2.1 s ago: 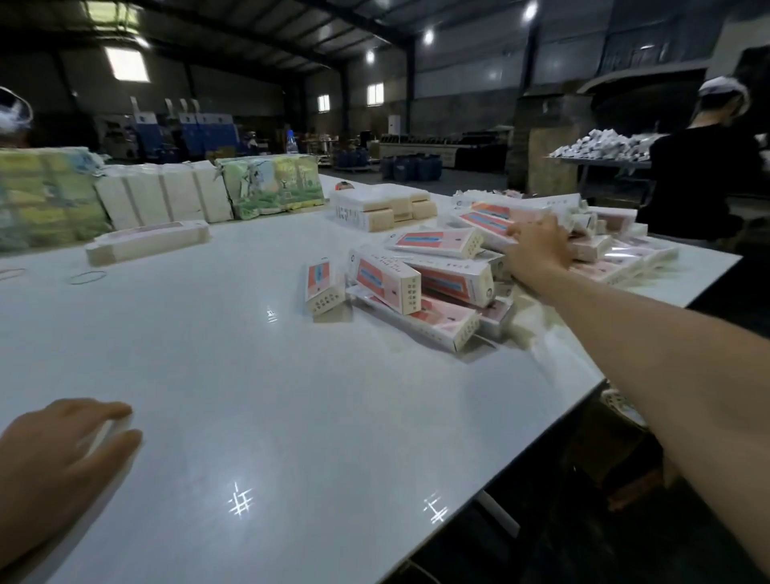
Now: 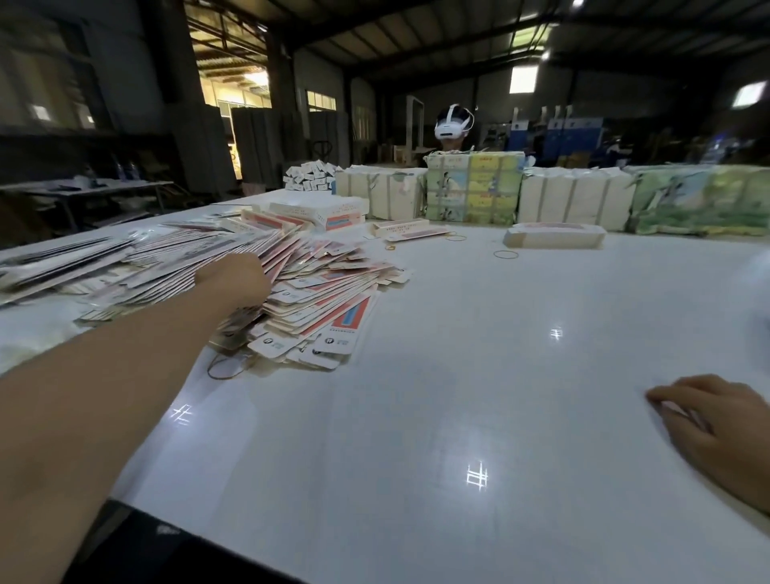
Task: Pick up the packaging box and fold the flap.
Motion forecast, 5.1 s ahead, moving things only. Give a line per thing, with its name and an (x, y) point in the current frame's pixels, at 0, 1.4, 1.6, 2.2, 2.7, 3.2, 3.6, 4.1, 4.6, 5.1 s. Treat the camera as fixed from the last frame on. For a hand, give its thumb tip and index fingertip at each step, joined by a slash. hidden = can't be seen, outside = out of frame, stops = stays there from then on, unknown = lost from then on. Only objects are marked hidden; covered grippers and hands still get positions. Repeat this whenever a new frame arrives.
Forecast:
pink and white toothbrush box: hidden (655, 413) (615, 376) (586, 386) (583, 378) (595, 393) (603, 412) (608, 412) (610, 401) (585, 385)

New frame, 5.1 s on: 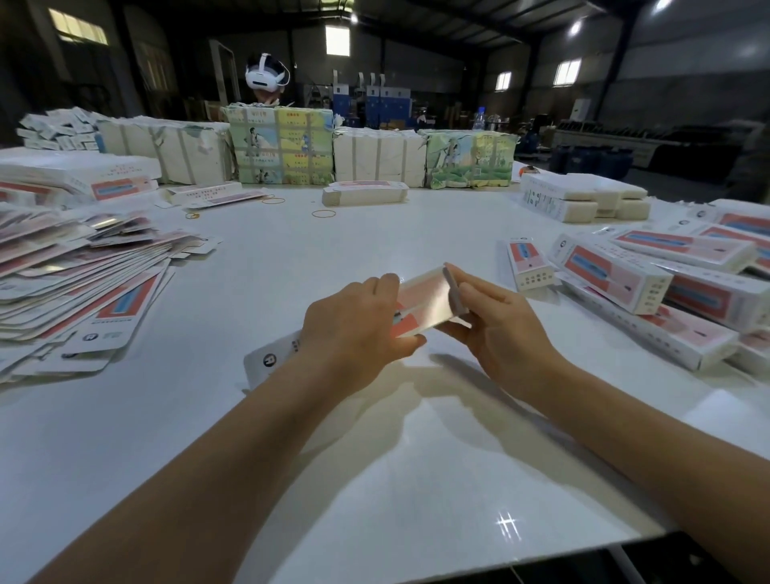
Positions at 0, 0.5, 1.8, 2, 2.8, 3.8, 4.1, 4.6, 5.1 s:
pink and white toothbrush box: (373, 319) (380, 320) (382, 320) (379, 324) (375, 336) hidden hidden hidden hidden
left hand: (426, 323)/(397, 271) (432, 327)/(407, 261) (433, 323)/(403, 270) (428, 328)/(403, 277) (421, 353)/(411, 301) (396, 334)/(392, 321) (398, 336)/(396, 322) (264, 265)/(260, 272) (124, 313)/(140, 302)
right hand: (451, 283)/(431, 275) (461, 287)/(450, 267) (449, 299)/(429, 288) (446, 306)/(429, 304) (416, 350)/(408, 282) (668, 161)/(663, 138) (452, 316)/(448, 324) (450, 325)/(438, 318) (451, 331)/(440, 322)

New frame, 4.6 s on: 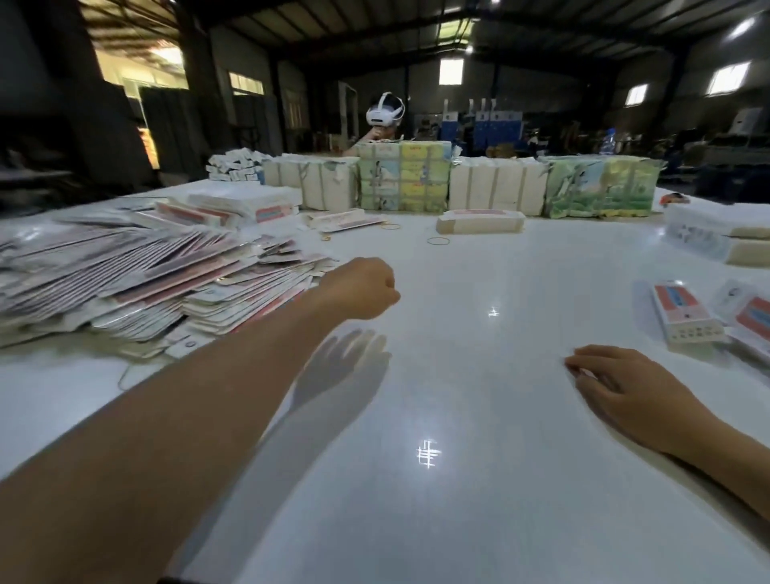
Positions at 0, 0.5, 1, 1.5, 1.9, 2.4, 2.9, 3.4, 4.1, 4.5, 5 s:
pink and white toothbrush box: hidden hidden hidden (483, 330) (528, 368) (496, 357) (506, 365) (495, 348) (507, 373) (510, 371) (505, 354)
left hand: (394, 291)/(389, 297) (280, 321)/(290, 312) (274, 329)/(284, 318) (459, 341)/(481, 336) (535, 386)/(520, 345) (557, 373)/(510, 301) (577, 373)/(520, 328) (550, 366)/(507, 329) (566, 394)/(524, 351) (568, 386)/(526, 346) (562, 377)/(543, 305)
right hand: (579, 372)/(564, 362) (579, 378)/(565, 366) (573, 371)/(556, 361) (614, 322)/(594, 335) (617, 339)/(609, 342) (594, 337)/(583, 316) (570, 360)/(542, 350) (594, 343)/(582, 330) (580, 362)/(566, 343) (579, 352)/(562, 345) (579, 354)/(584, 321)

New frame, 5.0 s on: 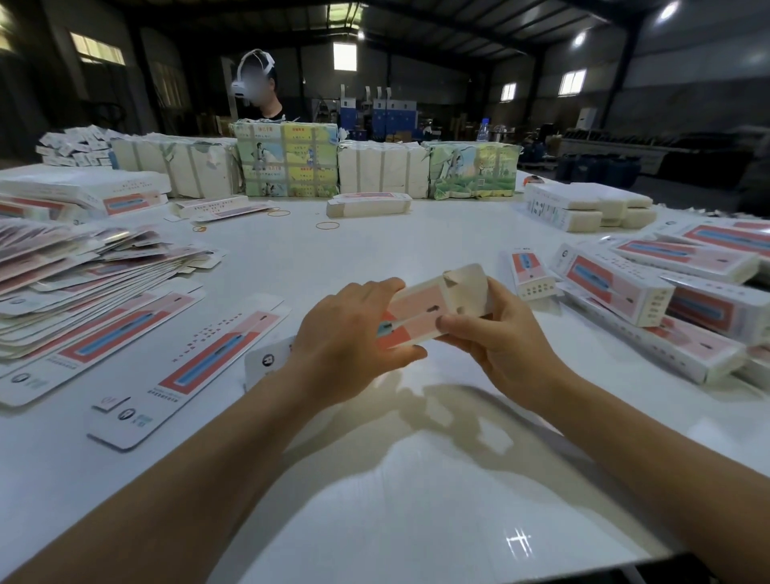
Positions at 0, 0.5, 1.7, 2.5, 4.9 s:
pink and white toothbrush box: (373, 329) (369, 327) (367, 322) (366, 321) (731, 235)
left hand: (425, 343)/(405, 277) (426, 338)/(395, 277) (406, 347)/(385, 280) (418, 337)/(384, 280) (387, 367)/(385, 356)
right hand: (435, 319)/(439, 288) (446, 313)/(455, 260) (457, 307)/(457, 254) (421, 327)/(437, 250) outside

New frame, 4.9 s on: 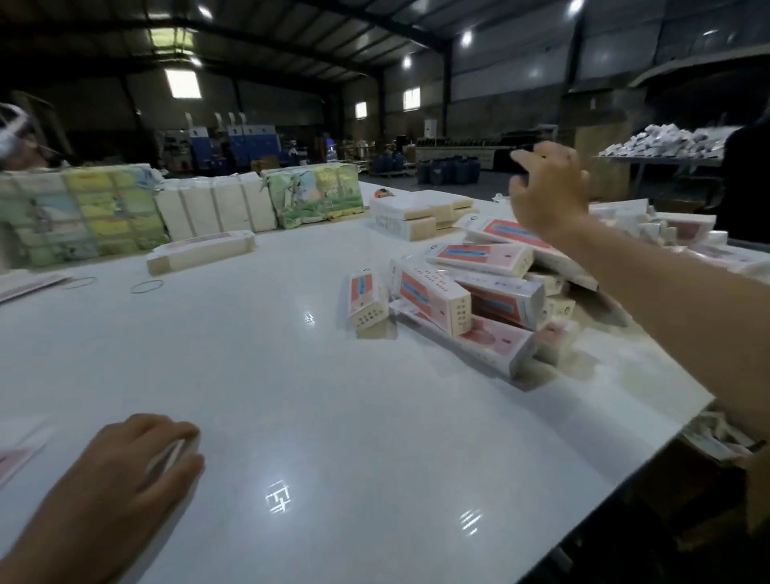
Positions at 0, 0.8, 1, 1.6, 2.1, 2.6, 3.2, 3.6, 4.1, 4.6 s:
pink and white toothbrush box: (14, 458) (14, 458) outside (41, 470) (182, 434) (152, 447) (190, 424) (172, 404) (189, 413) (191, 416)
left hand: (191, 471)/(197, 451) (1, 474)/outside outside (39, 459)/(75, 357) (228, 465)/(170, 351) (205, 458)/(123, 380) (217, 461)/(155, 384) (173, 440)/(130, 366) (200, 450)/(158, 378) (197, 462)/(163, 382)
right hand: (520, 175)/(517, 153) (232, 426)/(222, 422) (231, 432)/(219, 422) (219, 367)/(207, 384) (250, 380)/(224, 359) (209, 413)/(184, 378) (215, 409)/(194, 408) (259, 352)/(242, 322) (238, 374)/(237, 307) (237, 365)/(219, 352)

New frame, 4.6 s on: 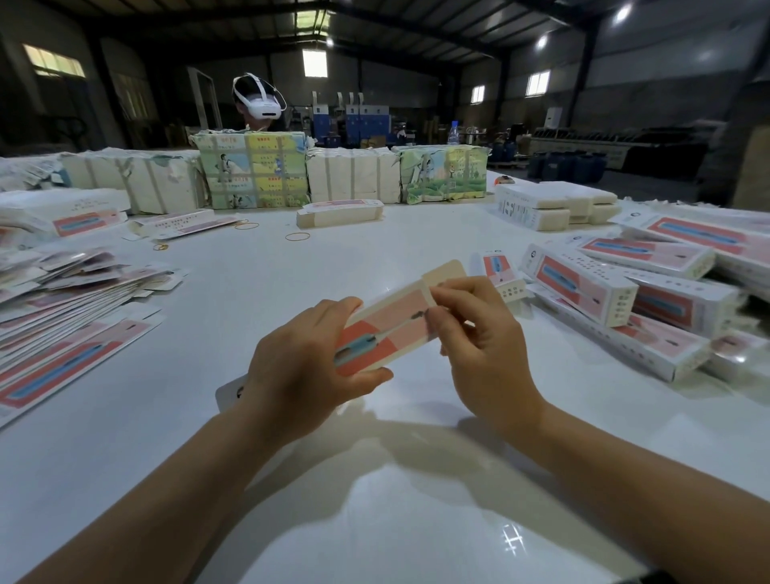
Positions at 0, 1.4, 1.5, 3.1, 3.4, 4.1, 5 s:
left hand: (388, 374)/(359, 306) (378, 366)/(349, 298) (377, 365)/(349, 298) (363, 373)/(337, 319) unknown
right hand: (432, 303)/(416, 289) (428, 309)/(414, 267) (431, 309)/(413, 268) (381, 368)/(369, 323) unknown

